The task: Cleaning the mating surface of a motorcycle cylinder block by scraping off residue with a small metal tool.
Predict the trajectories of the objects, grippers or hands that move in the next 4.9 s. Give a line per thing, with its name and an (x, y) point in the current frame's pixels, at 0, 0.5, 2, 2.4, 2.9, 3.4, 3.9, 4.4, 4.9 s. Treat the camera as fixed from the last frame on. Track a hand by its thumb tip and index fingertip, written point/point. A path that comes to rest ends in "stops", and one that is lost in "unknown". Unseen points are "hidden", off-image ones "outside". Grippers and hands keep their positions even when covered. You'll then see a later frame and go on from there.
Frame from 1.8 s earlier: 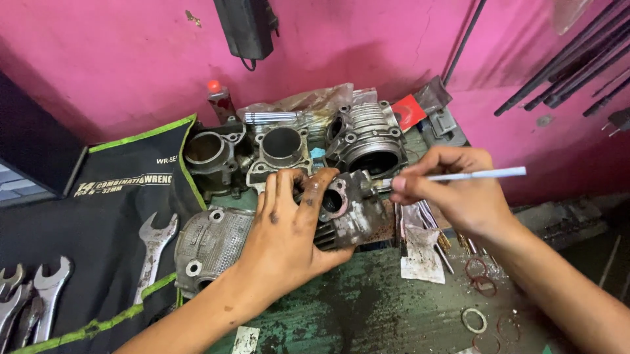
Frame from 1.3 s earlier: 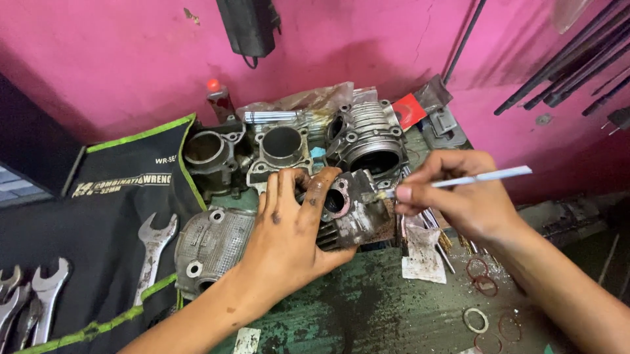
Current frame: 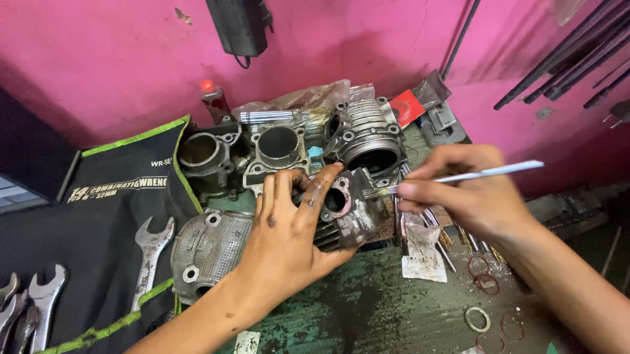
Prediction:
thin white-handled brush: (456, 178) (469, 182) (436, 179) (438, 178) (449, 185) (449, 178) (449, 174) (441, 179) (436, 181)
left hand: (355, 245)/(335, 164) (355, 247)/(334, 165) (334, 251)/(334, 169) (339, 248)/(337, 175) (333, 251)/(335, 173) (335, 247)/(334, 173) (336, 250)/(339, 172) (350, 231)/(345, 174) (351, 228)/(349, 178)
right hand: (401, 190)/(410, 187) (414, 195)/(424, 187) (400, 183)/(403, 182) (403, 183)/(410, 182) (407, 195)/(412, 192) (414, 183)/(423, 181) (416, 179)/(426, 174) (406, 184)/(410, 181) (403, 187)/(409, 184)

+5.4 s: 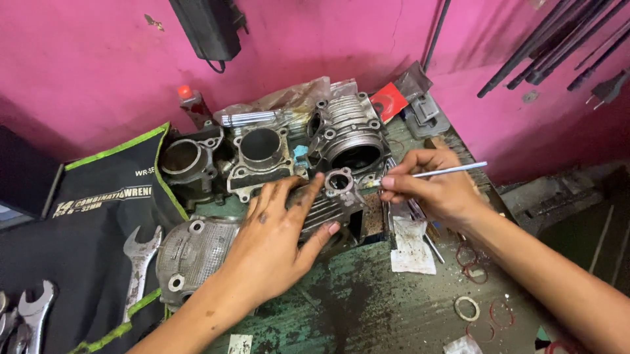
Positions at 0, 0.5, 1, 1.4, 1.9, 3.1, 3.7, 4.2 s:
thin white-handled brush: (421, 175) (426, 168) (432, 166) (423, 171) (425, 172) (438, 187) (442, 197) (446, 190)
right hand: (385, 184)/(388, 182) (390, 177)/(396, 173) (397, 174)/(410, 172) (388, 176)/(397, 174) (388, 181)/(394, 177) (391, 199)/(399, 191) (389, 209)/(398, 206) (385, 199)/(395, 196)

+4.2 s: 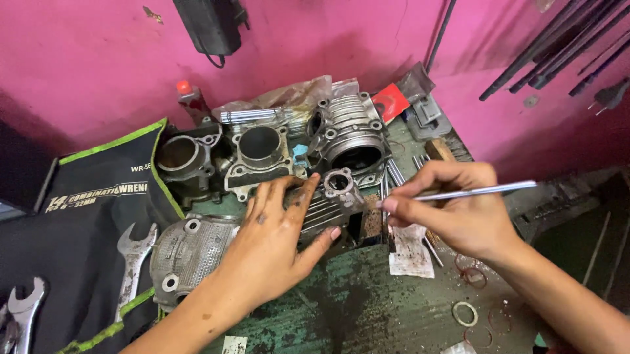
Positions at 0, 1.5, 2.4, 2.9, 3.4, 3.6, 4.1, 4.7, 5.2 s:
thin white-handled brush: (448, 196) (443, 218) (437, 227) (446, 239) (452, 196) (455, 188) (446, 176) (437, 184) (423, 208)
left hand: (335, 231)/(315, 173) (330, 237)/(285, 177) (332, 235)/(287, 174) (332, 236)/(287, 176) (333, 237)/(286, 174) (336, 250)/(279, 178) (321, 236)/(302, 164) (316, 248)/(318, 172) (322, 242)/(319, 169)
right hand: (385, 203)/(395, 200) (386, 219)/(399, 214) (385, 227)/(393, 219) (392, 234)/(404, 232) (401, 190)/(419, 186) (405, 189)/(420, 182) (404, 181)/(415, 176) (392, 190)/(398, 187) (378, 216)/(386, 218)

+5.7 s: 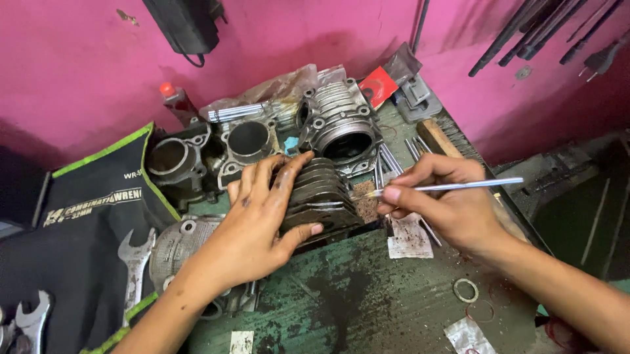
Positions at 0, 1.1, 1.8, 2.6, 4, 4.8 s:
thin white-handled brush: (441, 187) (418, 177) (425, 165) (426, 197) (424, 204) (428, 199)
left hand: (321, 228)/(309, 156) (319, 226)/(309, 159) (310, 233)/(306, 165) stops
right hand: (389, 193)/(403, 195) (377, 187)/(384, 189) (382, 168)/(388, 171) (378, 209)/(388, 206) (384, 213)/(398, 217) (381, 204)/(390, 203)

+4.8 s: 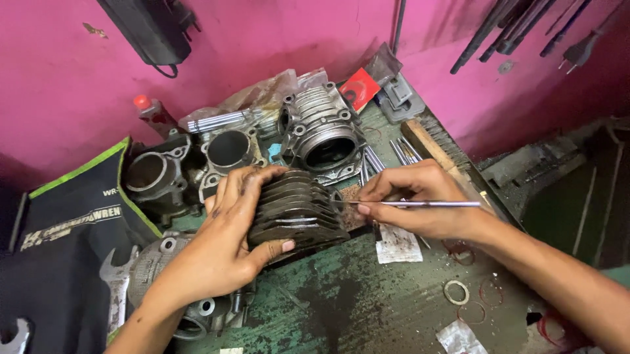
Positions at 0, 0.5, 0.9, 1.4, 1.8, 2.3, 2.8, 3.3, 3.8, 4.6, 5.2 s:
thin white-handled brush: (409, 204) (409, 212) (404, 214) (408, 204) (405, 215) (405, 212) (404, 219) (411, 207) (409, 195) (407, 195) (412, 207)
right hand: (362, 211)/(372, 210) (362, 220)/(383, 221) (356, 223)/(373, 225) (364, 212)/(373, 209) (363, 226)/(380, 226) (361, 223)/(372, 220) (357, 229)/(358, 222) (372, 215)/(362, 198) (368, 200)/(365, 192) (368, 203)/(368, 190) (373, 216)/(373, 210)

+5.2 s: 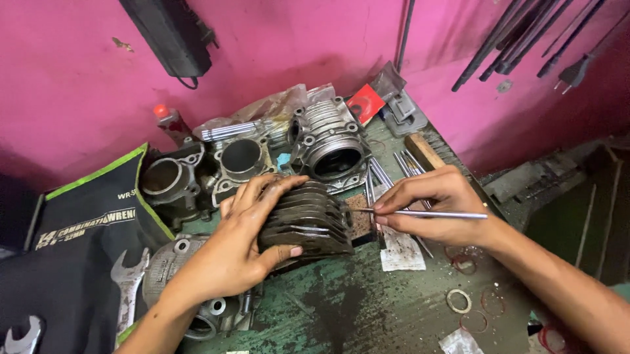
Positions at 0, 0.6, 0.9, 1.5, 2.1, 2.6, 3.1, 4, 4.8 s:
thin white-handled brush: (417, 213) (416, 210) (419, 195) (411, 208) (409, 206) (407, 200) (409, 185) (408, 191) (410, 185)
right hand: (380, 222)/(380, 216) (375, 213)/(380, 210) (378, 200)/(378, 192) (378, 226)/(381, 216) (378, 220)/(377, 210) (371, 210)/(375, 208) (376, 195)/(376, 188) (375, 201)/(381, 199) (377, 192)/(381, 192)

